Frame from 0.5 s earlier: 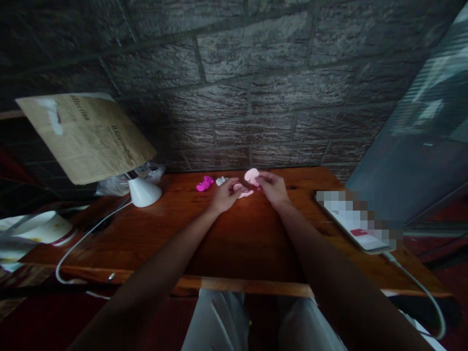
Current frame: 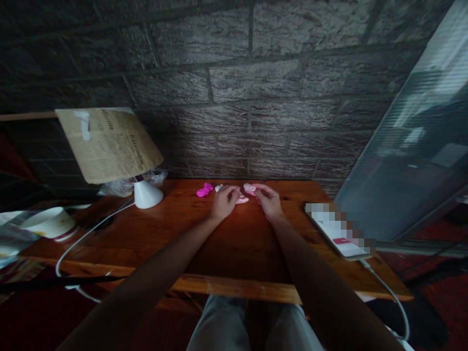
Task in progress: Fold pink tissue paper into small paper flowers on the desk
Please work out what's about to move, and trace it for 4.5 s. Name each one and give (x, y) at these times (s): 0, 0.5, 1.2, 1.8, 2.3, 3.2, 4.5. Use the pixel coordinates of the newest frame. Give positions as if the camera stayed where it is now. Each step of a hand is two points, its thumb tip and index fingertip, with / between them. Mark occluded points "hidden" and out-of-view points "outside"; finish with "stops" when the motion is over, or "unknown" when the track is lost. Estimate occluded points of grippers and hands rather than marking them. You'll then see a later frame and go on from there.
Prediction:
small flat pale pink clay piece: (250, 188) (248, 199) (247, 208) (245, 210) (246, 210) (244, 201) (240, 192)
pale pink clay lump: (241, 199) (239, 198) (235, 198) (235, 198) (235, 198) (235, 198) (234, 190)
left hand: (240, 191)/(242, 193) (248, 201)/(246, 198) (249, 212)/(245, 209) (247, 213)/(247, 210) (244, 215)/(246, 207) (246, 204)/(246, 206) (240, 190)/(241, 193)
right hand: (252, 189)/(251, 187) (254, 201)/(254, 197) (249, 212)/(251, 209) (245, 212)/(246, 209) (243, 220)/(242, 211) (244, 203)/(241, 202) (248, 184)/(246, 189)

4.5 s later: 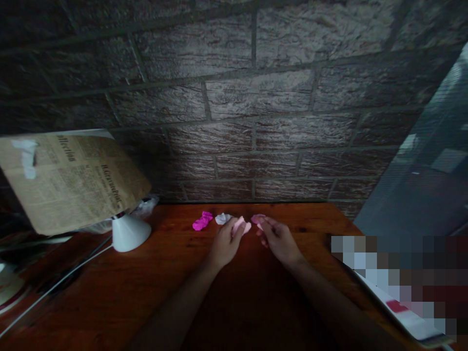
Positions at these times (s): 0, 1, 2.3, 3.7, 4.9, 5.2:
pale pink clay lump: (238, 224) (248, 226) (254, 237) (259, 236) (236, 236) (234, 242)
left hand: (246, 225)/(247, 228) (250, 223)/(249, 220) (248, 224)/(254, 219) (266, 243)/(262, 217) (246, 214)/(239, 233) (230, 210)/(243, 244)
right hand: (256, 218)/(253, 222) (245, 233)/(248, 234) (249, 221)/(246, 224) (255, 213)/(255, 229) (248, 218)/(238, 232) (248, 219)/(237, 236)

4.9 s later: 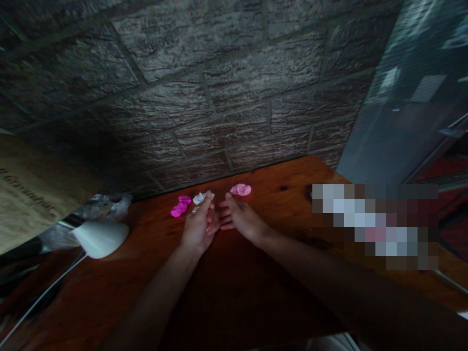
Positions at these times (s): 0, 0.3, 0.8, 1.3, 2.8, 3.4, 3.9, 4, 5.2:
pale pink clay lump: (210, 213) (208, 219) (222, 215) (237, 210) (241, 208) (231, 205) (242, 216) (240, 215) (246, 203)
left hand: (215, 188)/(214, 209) (197, 188)/(218, 218) (238, 212)/(239, 190) (203, 195)/(217, 189) (253, 223)/(244, 193) (243, 217)/(236, 192) (240, 216)/(234, 190) (227, 210)/(224, 187) (212, 197)/(222, 192)
right hand: (221, 191)/(216, 208) (222, 192)/(215, 212) (226, 181)/(220, 205) (220, 185)/(234, 201) (233, 188)/(234, 187) (227, 180)/(218, 198) (219, 187)/(222, 203) (215, 189)/(223, 205) (242, 169)/(242, 196)

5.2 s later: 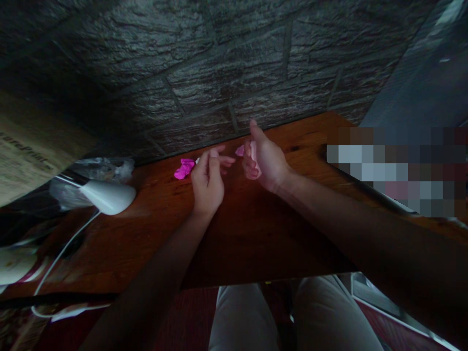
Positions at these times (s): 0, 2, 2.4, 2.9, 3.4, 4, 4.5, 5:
pale pink clay lump: (253, 159) (231, 161) (220, 168) (213, 169) (201, 172) (226, 163) (227, 177) (243, 171)
left hand: (214, 149)/(226, 148) (234, 158)/(239, 151) (219, 151)/(220, 153) (210, 141)/(213, 154) (193, 136)/(199, 177) (225, 151)/(228, 155) (245, 178)/(221, 129) (191, 151)/(210, 139)

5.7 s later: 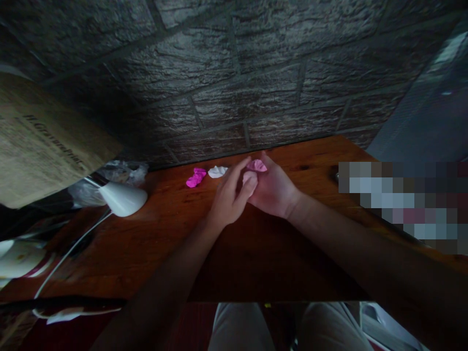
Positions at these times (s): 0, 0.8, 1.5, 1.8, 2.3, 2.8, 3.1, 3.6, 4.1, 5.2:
pale pink clay lump: (250, 181) (226, 190) (254, 187) (269, 187) (239, 183) (224, 188) (227, 191) (258, 191) (254, 197) (241, 186)
left hand: (256, 179)/(256, 165) (225, 154)/(227, 186) (214, 164)/(241, 165) (218, 164)/(244, 171) (222, 160)/(247, 168) (231, 156)/(227, 182) (221, 155)/(234, 186) (260, 180)/(256, 163) (222, 162)/(238, 166) (233, 163)/(242, 175)
right hand: (254, 143)/(241, 171) (252, 152)/(233, 181) (248, 153)/(240, 172) (249, 143)/(259, 174) (237, 162)/(228, 180) (253, 147)/(233, 167) (250, 148)/(238, 174) (250, 151)/(238, 179) (232, 173)/(232, 181) (233, 171)/(232, 177)

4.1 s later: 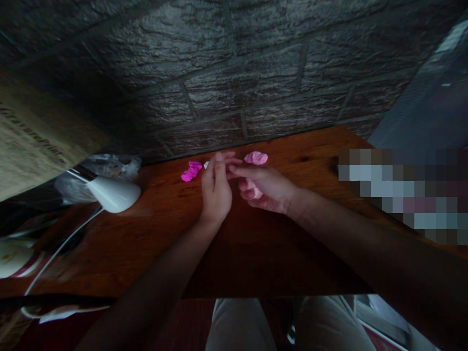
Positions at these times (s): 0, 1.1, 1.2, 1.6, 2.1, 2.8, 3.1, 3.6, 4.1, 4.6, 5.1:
pale pink clay lump: (252, 189) (238, 178) (236, 179) (241, 171) (243, 167) (253, 183) (248, 175) (248, 178) (247, 178) (249, 174) (249, 172)
left hand: (217, 152)/(235, 157) (229, 154)/(240, 167) (225, 151)/(238, 163) (232, 150)/(254, 165) (249, 162)/(253, 180) (262, 176)/(263, 195) (259, 170)/(262, 186) (259, 176)/(252, 200) (235, 156)/(252, 191) (241, 158)/(246, 194) (239, 156)/(249, 190)
right hand: (228, 165)/(229, 173) (229, 162)/(228, 168) (226, 167)/(227, 171) (230, 156)/(235, 172) (240, 144)/(245, 169) (236, 160)/(253, 189) (238, 151)/(249, 184) (237, 162)/(246, 190) (233, 162)/(242, 189) (236, 153)/(247, 183) (239, 152)/(243, 183)

